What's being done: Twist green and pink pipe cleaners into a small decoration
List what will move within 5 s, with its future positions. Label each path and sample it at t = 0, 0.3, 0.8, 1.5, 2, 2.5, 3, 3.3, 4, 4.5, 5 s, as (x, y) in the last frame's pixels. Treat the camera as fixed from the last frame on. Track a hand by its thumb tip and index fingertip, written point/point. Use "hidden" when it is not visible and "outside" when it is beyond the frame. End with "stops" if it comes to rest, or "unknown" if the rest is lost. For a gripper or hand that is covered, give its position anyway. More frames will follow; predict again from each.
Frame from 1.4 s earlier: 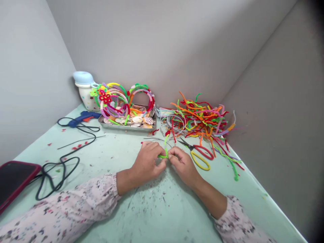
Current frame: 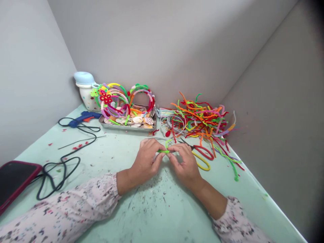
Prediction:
green pipe cleaner: (167, 151) (167, 151) (167, 151) (167, 152) (167, 155) (168, 155) (167, 157) (167, 157) (166, 156) (165, 162) (165, 160)

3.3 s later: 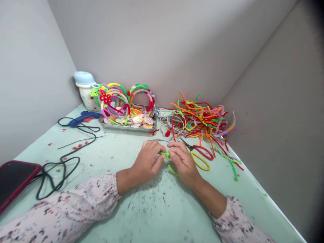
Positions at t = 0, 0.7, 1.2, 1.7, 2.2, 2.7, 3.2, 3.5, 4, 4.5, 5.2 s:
green pipe cleaner: (167, 157) (166, 156) (165, 162) (165, 159) (166, 164) (170, 170) (174, 162) (176, 158) (173, 154) (172, 150) (170, 150)

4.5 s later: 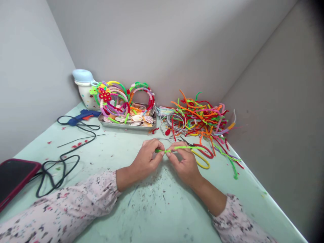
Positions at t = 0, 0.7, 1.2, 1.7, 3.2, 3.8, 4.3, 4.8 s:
green pipe cleaner: (172, 148) (170, 148) (168, 150) (168, 150) (166, 155) (167, 149) stops
right hand: (168, 153)/(167, 152) (169, 152)/(168, 153) (170, 152)/(168, 154) (168, 153)/(167, 153) (170, 153)/(170, 159) (169, 153)/(169, 150) stops

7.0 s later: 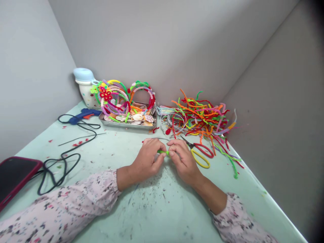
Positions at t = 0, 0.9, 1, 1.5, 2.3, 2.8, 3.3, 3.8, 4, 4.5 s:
green pipe cleaner: (167, 153) (167, 154) (167, 153) (166, 153) (169, 162) (168, 157) (166, 155) (170, 165) (175, 162) (175, 155)
right hand: (172, 152)/(168, 154) (172, 150)/(167, 154) (172, 150)/(168, 152) (173, 149)/(170, 147) (173, 150)/(169, 152) stops

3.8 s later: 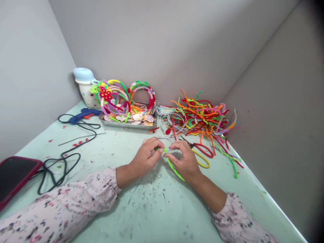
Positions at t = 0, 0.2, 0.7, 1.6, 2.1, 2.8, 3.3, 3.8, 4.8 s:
green pipe cleaner: (170, 164) (175, 161) (175, 155) (173, 146) (173, 140) (172, 139) (168, 141) (166, 146) (167, 149)

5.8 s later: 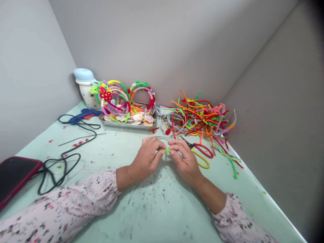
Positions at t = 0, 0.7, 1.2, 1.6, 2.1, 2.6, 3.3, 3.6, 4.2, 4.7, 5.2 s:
green pipe cleaner: (167, 151) (166, 152) (167, 154) (167, 160) (170, 161) (173, 156) (173, 147) (172, 147) (170, 147) stops
right hand: (172, 151)/(168, 151) (173, 151)/(171, 142) (170, 150)/(171, 147) (169, 152)/(169, 147) (169, 152)/(169, 148) (169, 153)/(169, 150) (167, 152)/(169, 152) (169, 152)/(169, 152) (170, 151)/(170, 155) stops

